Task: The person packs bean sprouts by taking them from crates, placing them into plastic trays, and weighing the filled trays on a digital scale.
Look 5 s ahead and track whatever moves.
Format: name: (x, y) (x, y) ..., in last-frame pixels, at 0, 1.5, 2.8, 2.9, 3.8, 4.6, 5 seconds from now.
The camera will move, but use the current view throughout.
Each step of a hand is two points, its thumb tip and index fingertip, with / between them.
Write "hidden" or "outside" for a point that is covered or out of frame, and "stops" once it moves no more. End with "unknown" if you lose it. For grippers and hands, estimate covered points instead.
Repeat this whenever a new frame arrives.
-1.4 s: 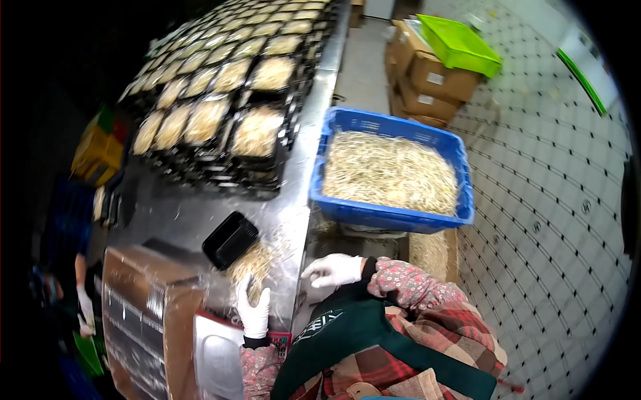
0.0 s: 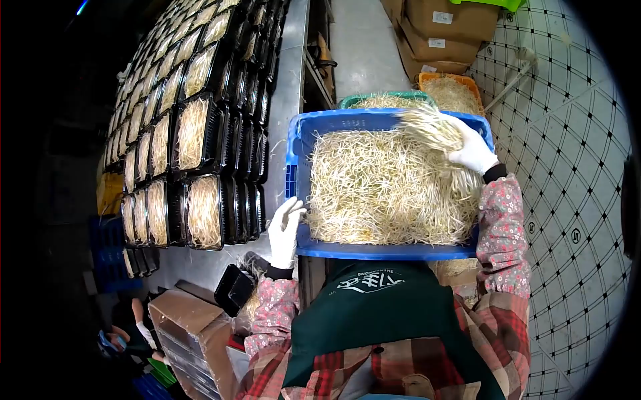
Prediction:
bunch of bean sprouts: hidden (358, 217) (364, 164) (366, 169) (364, 181) (362, 170) (366, 161)
left hand: (296, 213)/(294, 199) (345, 242)/(343, 196) (359, 182)/(352, 143) (365, 176)/(354, 160) (349, 196)/(337, 186) (233, 259)/(219, 254) (223, 307)/(226, 310)
right hand: (447, 154)/(437, 116) (385, 234)/(367, 196) (382, 171)/(379, 142) (385, 173)/(380, 154) (363, 157)/(378, 132) (364, 190)/(371, 141) (371, 178)/(371, 143)

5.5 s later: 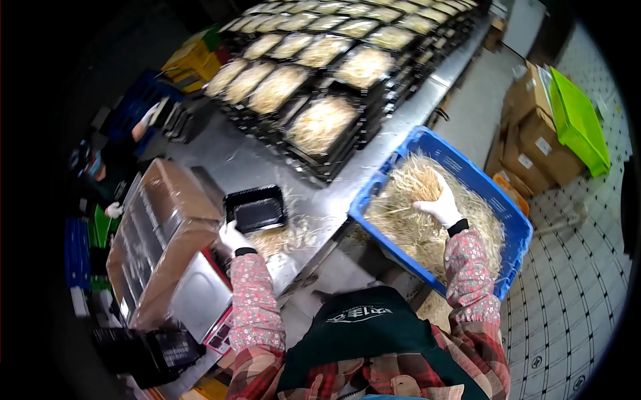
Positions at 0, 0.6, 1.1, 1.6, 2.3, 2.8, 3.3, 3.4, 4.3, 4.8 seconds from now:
black plastic tray: (255, 209) (187, 271) (184, 285) (177, 288) (185, 285) (186, 285) (189, 280) stops
bunch of bean sprouts: (425, 186) (182, 279) (187, 283) (186, 284) (188, 282) stops
clear plastic lid: hidden hidden hidden hidden hidden hidden hidden hidden (138, 265) (163, 286)
left hand: (232, 220)/(230, 217) (184, 281)/(174, 272) (185, 291)/(173, 281) (167, 284)/(154, 275) (196, 292)/(169, 280) (201, 292)/(177, 274) (190, 287)/(176, 273) (182, 278)/(173, 272) (122, 295)/(130, 280) (158, 302)/(159, 295)
right hand: (416, 204)/(426, 169) (185, 282)/(171, 272) (191, 292)/(170, 275) (196, 273)/(168, 253) (158, 262)/(160, 259) (181, 281)/(177, 271) (155, 247)/(152, 238) (158, 216)/(158, 210) (128, 248)/(123, 247) (160, 259)/(158, 256)

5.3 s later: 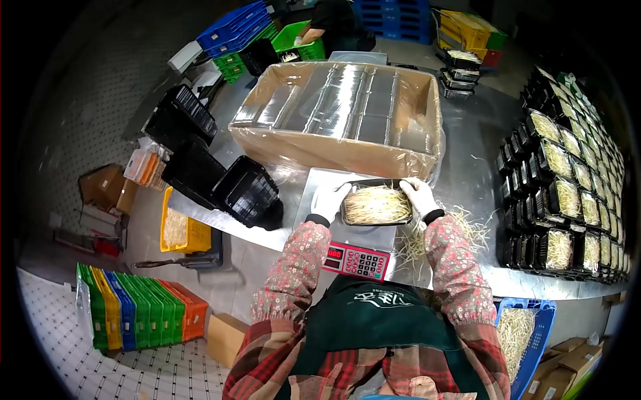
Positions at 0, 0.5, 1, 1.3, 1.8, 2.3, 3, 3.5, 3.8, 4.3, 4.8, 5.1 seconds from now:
black plastic tray: (377, 203) (379, 204) (376, 201) (372, 197) (369, 205) (549, 241) (570, 243) stops
black plastic tray: hidden hidden hidden hidden hidden hidden (264, 196) (389, 197) (462, 199) (459, 217) stops
bunch of bean sprouts: (377, 204) (379, 204) (376, 201) (372, 197) (368, 208) (549, 238) (572, 242) stops
clear plastic lid: (377, 201) (379, 202) (376, 200) (372, 196) (370, 205) (551, 237) (572, 242) stops
left hand: (347, 185)/(348, 180) (352, 188)/(350, 188) (341, 222)/(342, 221) (342, 213)/(346, 214) (365, 219)/(369, 228) (358, 197)/(365, 203) (262, 186)/(237, 179) (251, 175)/(239, 181) (437, 218)/(444, 213) (502, 297)/(513, 286) (494, 366)/(498, 360) (473, 384)/(480, 370)
right hand: (401, 183)/(400, 182) (400, 183)/(400, 184) (406, 215)/(410, 216) (402, 207)/(410, 213) (368, 188)/(372, 178) (565, 261)/(565, 258) (563, 283)/(564, 284) (537, 289)/(542, 285) (517, 325)/(522, 320) outside (481, 390)/(495, 399) (478, 388)/(491, 399)

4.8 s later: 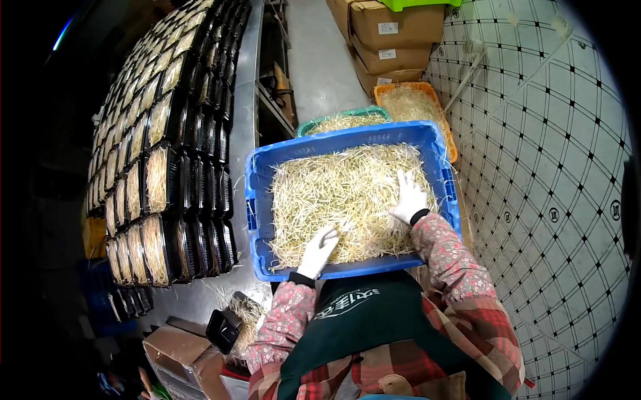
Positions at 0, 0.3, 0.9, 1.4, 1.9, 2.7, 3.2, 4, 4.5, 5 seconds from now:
bunch of bean sprouts: hidden hidden hidden hidden hidden hidden (319, 214) (320, 224) (319, 231) (322, 221)
left hand: (338, 240)/(333, 225) (384, 221)/(367, 211) (288, 226)/(284, 221) (301, 217)/(284, 215) (310, 220)/(316, 214) (311, 225)/(300, 214) (313, 215)/(310, 207) (292, 238)/(286, 233) (316, 253)/(302, 218) (316, 238)/(307, 221)
right hand: (388, 212)/(401, 170) (385, 220)/(400, 181) (358, 173)/(380, 152) (328, 199)/(336, 179) (322, 226)/(329, 204) (338, 227)/(351, 206) (319, 223)/(330, 200) (312, 186)/(319, 167) (329, 241)/(322, 203) (338, 219)/(329, 194)

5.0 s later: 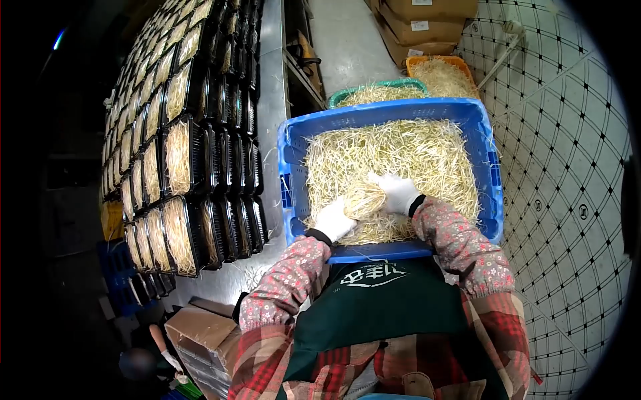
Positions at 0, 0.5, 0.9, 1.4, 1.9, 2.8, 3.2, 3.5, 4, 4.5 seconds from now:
black plastic tray: (239, 308) (239, 308) (239, 308) (239, 308) (239, 308) (239, 308) (251, 307) (245, 330) (253, 385) (260, 392)
bunch of bean sprouts: (364, 199) (363, 191) (373, 179) (361, 187) (345, 213) (348, 211) (357, 217) (287, 269) (252, 397) (261, 390)
left hand: (356, 217)/(347, 198) (357, 226)/(361, 180) (362, 195)/(354, 166) (350, 215)/(340, 178) (340, 216)/(326, 209) (233, 328)/(228, 332) (254, 319)/(252, 321) (239, 336)/(232, 342) (257, 385)/(250, 380) (262, 390)/(250, 388)
right hand: (381, 197)/(372, 170) (377, 197)/(360, 151) (393, 185)/(384, 168) (383, 180)/(374, 155) (354, 235)/(348, 183) (365, 225)/(353, 183) (375, 227)/(361, 185) (313, 269)/(274, 237) (261, 391)/(241, 390) (273, 387)/(253, 385)

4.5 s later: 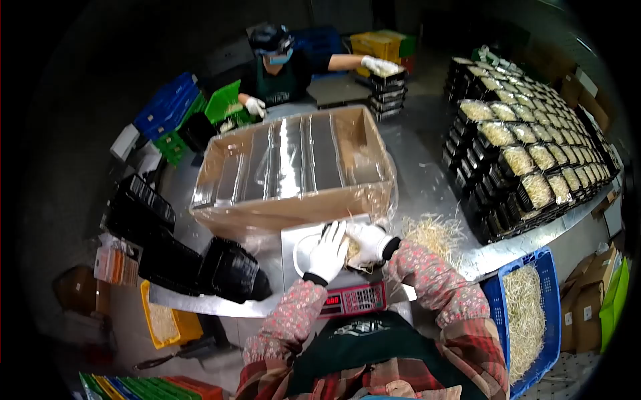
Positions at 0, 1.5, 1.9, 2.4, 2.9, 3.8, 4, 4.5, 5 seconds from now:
clear plastic lid: hidden hidden hidden hidden hidden (362, 172) (364, 167) (336, 229) (357, 244)
left hand: (346, 245)/(342, 225) (363, 254)/(351, 229) (364, 255)/(350, 229) (353, 255)/(347, 231) (346, 237)/(334, 217) (345, 242)/(337, 225) (296, 241)/(294, 232) (314, 223)/(311, 212) (331, 246)/(326, 243)
right hand: (352, 261)/(346, 229) (385, 249)/(380, 230) (408, 224)/(407, 223) (367, 249)/(373, 242) (404, 229)/(401, 212) (364, 163)/(368, 160) (369, 155)/(370, 152) (360, 221)/(346, 209) (380, 223)/(379, 217)

